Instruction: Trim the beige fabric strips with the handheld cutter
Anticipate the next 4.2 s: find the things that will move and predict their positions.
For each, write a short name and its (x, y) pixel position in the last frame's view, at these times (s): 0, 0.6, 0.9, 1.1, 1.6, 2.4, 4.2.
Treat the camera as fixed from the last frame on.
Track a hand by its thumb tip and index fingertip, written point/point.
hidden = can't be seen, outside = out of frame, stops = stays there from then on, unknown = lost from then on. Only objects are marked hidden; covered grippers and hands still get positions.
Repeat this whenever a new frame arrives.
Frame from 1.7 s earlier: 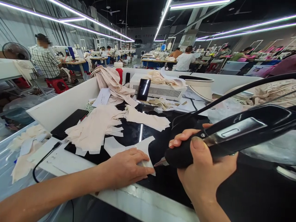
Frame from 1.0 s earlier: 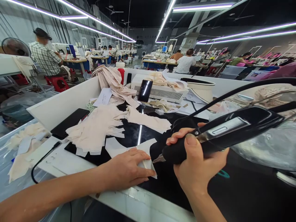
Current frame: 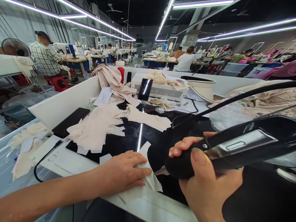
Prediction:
black handheld electric cutter: (234, 150) (230, 149) (230, 146) (233, 147) (233, 147) (232, 146) (259, 138)
beige fabric piece: (139, 170) (138, 174) (140, 175) (139, 175) (139, 190) (137, 188) (134, 185)
left hand: (145, 182)/(149, 173) (147, 190)/(150, 176) (149, 194)/(153, 179) (149, 197)/(153, 180) (148, 167)/(153, 166) (142, 169)/(149, 168) (146, 156)/(153, 155)
right hand: (186, 141)/(204, 136) (187, 138)/(209, 132) (184, 137)/(207, 134) (185, 137)/(209, 133) (185, 137)/(206, 134) (185, 138)/(209, 132) (203, 133)/(219, 134)

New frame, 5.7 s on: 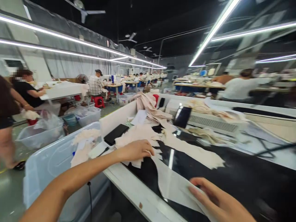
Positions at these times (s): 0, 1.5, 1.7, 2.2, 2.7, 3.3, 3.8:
beige fabric piece: (178, 187) (183, 194) (182, 176) (186, 150) (183, 149) (193, 155) (194, 150)
left hand: (154, 155)/(155, 159) (161, 169)/(163, 171) (165, 155)/(164, 156) (175, 134)/(172, 133) (175, 136)/(177, 136) (182, 148)/(183, 144) (170, 138)/(174, 137)
right hand: (187, 185)/(188, 191) (198, 177)/(199, 188) (193, 164)/(196, 173) (198, 146)/(200, 152) (194, 147)/(195, 150) (204, 147)/(203, 150) (185, 159)/(182, 162)

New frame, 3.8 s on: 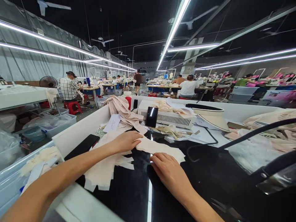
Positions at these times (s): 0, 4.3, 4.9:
beige fabric piece: hidden (136, 189) (149, 199)
left hand: (139, 140)/(143, 138) (129, 181)/(120, 185) (157, 209)/(158, 208)
right hand: (153, 159)/(151, 163) (156, 194)/(155, 198) unknown

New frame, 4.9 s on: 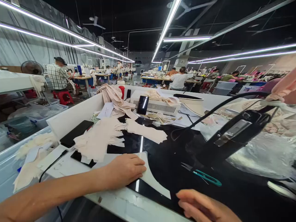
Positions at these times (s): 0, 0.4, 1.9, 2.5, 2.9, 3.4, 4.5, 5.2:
black handheld electric cutter: (234, 136) (234, 136) (191, 129) (188, 127) (188, 127) (187, 127) (183, 127) (184, 127)
beige fabric piece: (136, 168) (134, 183) (129, 181) (128, 178) (129, 179) (129, 180) (127, 180) (126, 180)
left hand: (142, 174)/(143, 173) (152, 192)/(152, 190) (156, 186)/(158, 186) (158, 186)/(159, 182) stops

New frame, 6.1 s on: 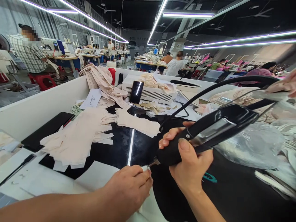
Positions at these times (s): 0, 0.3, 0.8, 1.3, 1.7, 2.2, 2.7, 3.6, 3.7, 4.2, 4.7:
black handheld electric cutter: (206, 133) (209, 134) (199, 137) (210, 136) (255, 153) (278, 169) (283, 172) (295, 183) outside outside (273, 192)
beige fabric piece: (115, 179) (114, 179) (113, 179) (113, 176) (114, 165) (113, 167) (112, 167) (112, 167) (112, 168) (114, 169) (117, 171)
left hand: (147, 185)/(151, 178) (147, 187)/(150, 177) (147, 185)/(149, 176) (145, 178)/(147, 173) (148, 181)/(152, 176) (156, 203)/(156, 192) (155, 202)/(155, 191) (155, 202)/(155, 192) (155, 203)/(156, 191) (153, 201)/(152, 195) (153, 206)/(148, 199)
right hand: (177, 134)/(184, 126) (179, 135)/(185, 125) (172, 135)/(179, 127) (181, 134)/(190, 125) (210, 152)/(216, 138) (222, 167)/(227, 148) (226, 168)/(226, 149) (233, 176)/(231, 154) (236, 181)/(233, 157) (238, 188)/(237, 163) (239, 180)/(242, 159)

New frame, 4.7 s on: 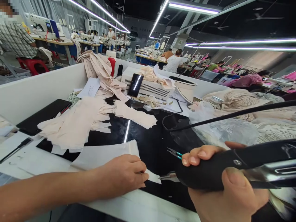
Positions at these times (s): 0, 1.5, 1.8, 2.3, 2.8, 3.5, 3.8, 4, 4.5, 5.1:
black handheld electric cutter: (245, 166) (249, 170) (248, 169) (256, 170) (237, 149) (210, 133) (203, 131) (200, 132) (199, 135) (196, 141)
beige fabric piece: (113, 157) (112, 157) (112, 157) (111, 156) (130, 158) (122, 164) (121, 164) stops
left hand: (145, 185)/(140, 180) (147, 182)/(141, 181) (146, 183)/(141, 181) (145, 178)/(145, 175) (131, 158)/(132, 162) (139, 167)/(150, 152) (139, 167)/(147, 155) (139, 165)/(146, 156) (139, 167)/(149, 154) (137, 166)/(152, 151)
right hand: (221, 158)/(225, 144) (213, 163)/(218, 145) (213, 164)/(218, 145) (211, 160)/(219, 146) (206, 137)/(217, 132) (190, 127)/(191, 127) (183, 127)/(185, 127) (180, 127)/(183, 127) (175, 132)/(183, 129) (172, 137)/(182, 130)

